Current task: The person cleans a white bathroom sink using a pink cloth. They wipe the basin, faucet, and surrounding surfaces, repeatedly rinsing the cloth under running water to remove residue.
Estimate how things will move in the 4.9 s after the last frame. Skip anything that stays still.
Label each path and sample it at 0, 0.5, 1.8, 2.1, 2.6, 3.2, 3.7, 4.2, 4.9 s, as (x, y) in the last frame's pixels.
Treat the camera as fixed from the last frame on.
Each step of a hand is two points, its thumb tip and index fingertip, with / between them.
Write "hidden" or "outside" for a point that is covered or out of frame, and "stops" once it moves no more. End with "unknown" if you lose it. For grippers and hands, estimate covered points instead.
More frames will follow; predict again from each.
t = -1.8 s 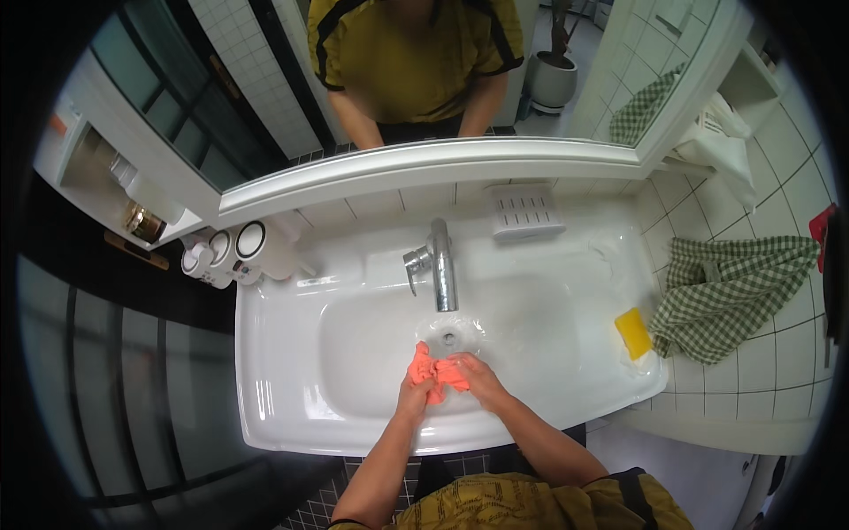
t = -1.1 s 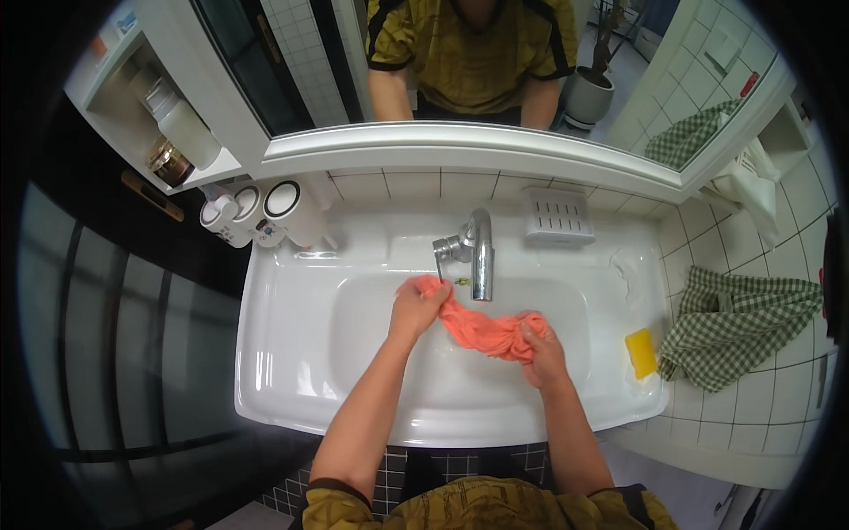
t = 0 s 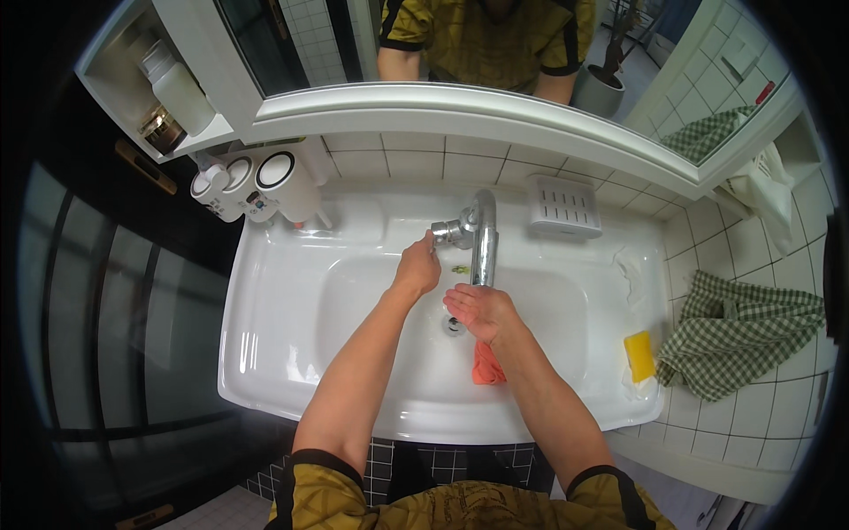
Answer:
pink cloth: (487, 364) (487, 364) (487, 364) (487, 364) (455, 338) (438, 326) (417, 341) (443, 337) (447, 341)
left hand: (432, 252)/(428, 231) (415, 268)/(391, 254) (401, 355)/(395, 345) (410, 357)/(407, 347) (422, 350)/(421, 345) (438, 344)/(438, 331) (398, 339)/(392, 324) (443, 358)/(444, 334) (445, 325)/(440, 317)
right hand: (472, 288)/(457, 289) (453, 277)/(442, 282) (475, 314)/(457, 297) (547, 349)/(537, 328) (470, 326)/(472, 320) (445, 323)/(451, 319) (444, 352)/(449, 326) (457, 323)/(451, 320) (433, 340)/(437, 328)

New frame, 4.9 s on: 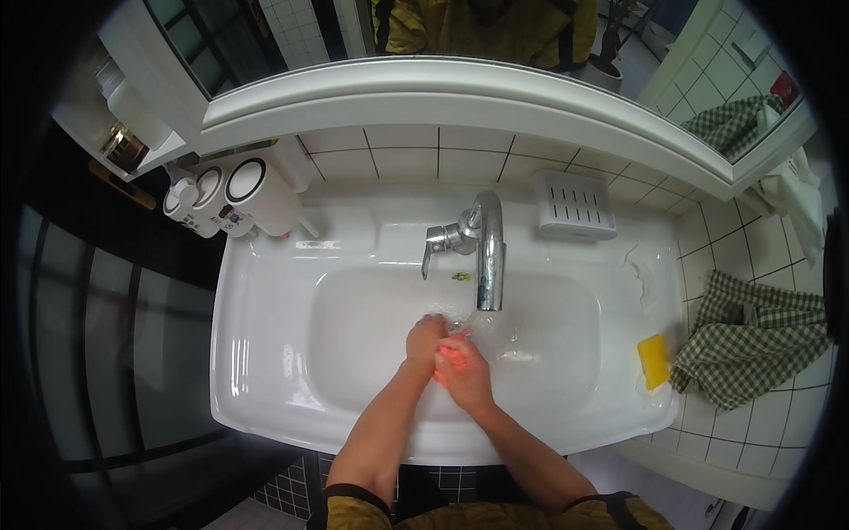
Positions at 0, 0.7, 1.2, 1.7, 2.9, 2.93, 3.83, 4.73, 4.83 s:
pink cloth: (452, 356) (444, 342) (442, 353) (444, 333) (423, 327) (415, 336) (451, 350) (442, 351) (448, 342)
left hand: (450, 334)/(444, 325) (468, 352)/(466, 334) (426, 336)/(441, 336) (435, 345)/(431, 339) (415, 337)/(415, 328) (410, 336)/(415, 328) (444, 372)/(456, 347) (433, 352)/(432, 337) (431, 348)/(425, 335)
right hand: (437, 355)/(441, 341) (433, 322)/(427, 316) (432, 357)/(440, 337) (452, 337)/(459, 323) (424, 348)/(435, 329) (417, 356)/(427, 336) (470, 326)/(460, 333) (459, 329)/(459, 324) (475, 321)/(475, 318)

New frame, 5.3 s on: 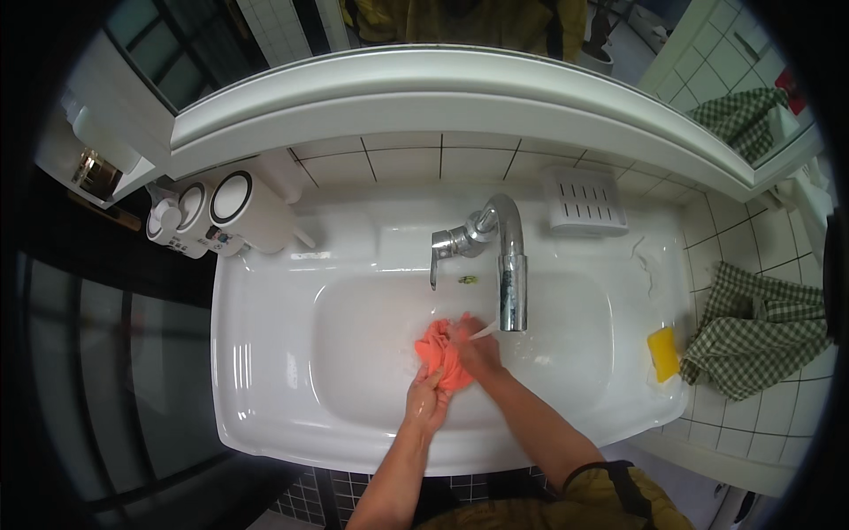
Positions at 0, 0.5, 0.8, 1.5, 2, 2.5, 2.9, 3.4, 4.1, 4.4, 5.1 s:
pink cloth: (443, 352) (453, 371) (472, 336) (446, 336) (466, 362) (442, 353) (447, 353) (432, 353) (437, 377) (453, 365) (451, 359)
left hand: (438, 363)/(434, 347) (459, 308)/(431, 266) (464, 334)/(436, 307) (431, 360)/(425, 351) (460, 395)/(475, 369) (441, 359)/(438, 347) (439, 356)/(435, 340) (434, 359)/(432, 343) (426, 367)/(431, 351) (434, 365)/(452, 355) (464, 381)/(447, 367)
right hand: (459, 330)/(464, 325) (453, 357)/(455, 350) (491, 338)/(490, 330) (456, 345)/(459, 339) (477, 326)/(460, 337) (454, 352)/(471, 330) (463, 332)/(466, 325) (435, 362)/(440, 353) (440, 377)/(439, 361) (481, 336)/(455, 328) (451, 336)/(446, 333)

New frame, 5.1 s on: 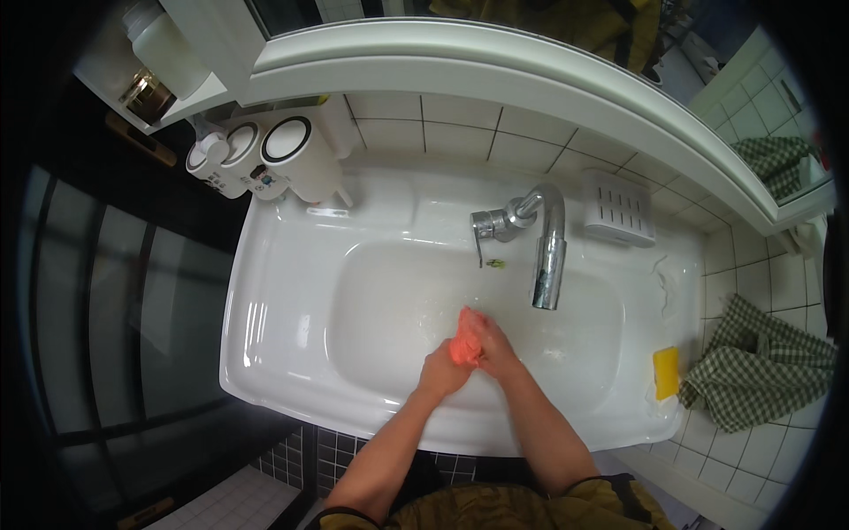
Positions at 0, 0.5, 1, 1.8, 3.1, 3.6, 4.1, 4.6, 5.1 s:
pink cloth: (467, 339) (455, 357) (465, 365) (457, 327) (278, 235) (241, 314) (296, 213) (327, 224) (419, 228)
left hand: (476, 363)/(461, 347) (455, 345)/(469, 344) (476, 358)/(477, 360) (463, 351)/(446, 349) (294, 369)/(285, 358) (292, 370)/(286, 364) stops
right hand: (471, 317)/(466, 314) (452, 339)/(442, 328) (451, 327)/(455, 336) (471, 318)/(475, 310) (285, 254)/(277, 228) (255, 321)/(232, 321) (305, 233)/(302, 200) (328, 245)/(334, 206) (413, 244)/(421, 205)

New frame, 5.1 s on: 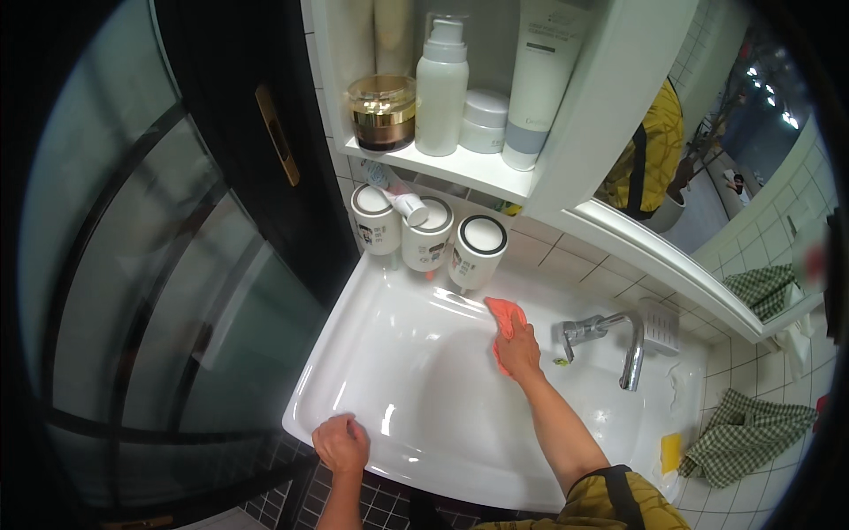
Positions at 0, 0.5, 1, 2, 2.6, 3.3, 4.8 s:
pink cloth: (505, 322) (518, 317) (549, 292) (563, 265) (521, 273) (520, 291) (431, 314)
right hand: (499, 335)/(510, 304) (509, 315)/(526, 292) (575, 285)/(579, 284) (577, 235)/(579, 236) (518, 289)/(518, 273) (514, 302)/(513, 291) (423, 338)/(419, 311)

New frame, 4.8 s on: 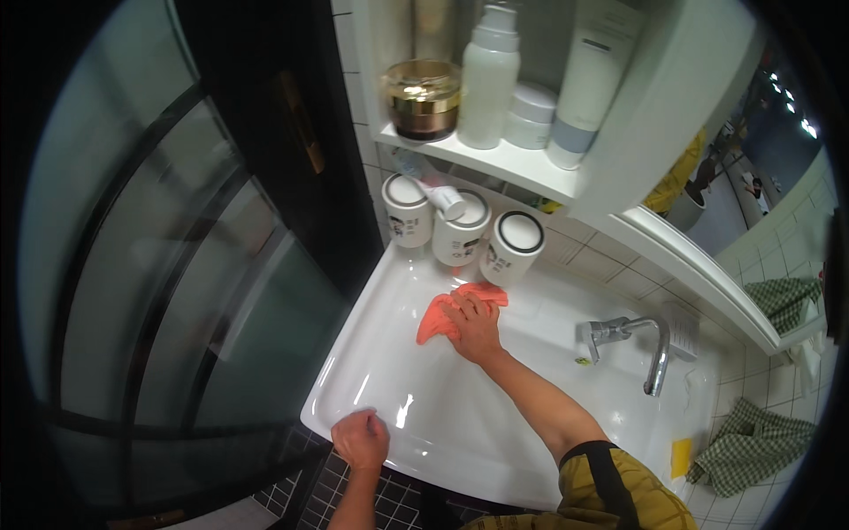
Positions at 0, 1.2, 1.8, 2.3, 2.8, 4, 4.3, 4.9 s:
pink cloth: (456, 309) (412, 433) (465, 328) (527, 320) (582, 369) (621, 376) (674, 383) (683, 380)
left hand: (371, 420)/(372, 415) (355, 411)/(345, 399) (349, 412)/(344, 403) (341, 409)/(337, 402) (345, 405)/(343, 401) (417, 437)/(408, 430) (420, 435)/(411, 428) (414, 435)/(403, 428)
right hand: (447, 332)/(444, 305) (409, 452)/(396, 438) (470, 344)/(464, 331) (525, 339)/(530, 317) (576, 379)/(576, 367) (612, 385)/(617, 372) (665, 387)/(673, 380) (680, 385)/(692, 377)

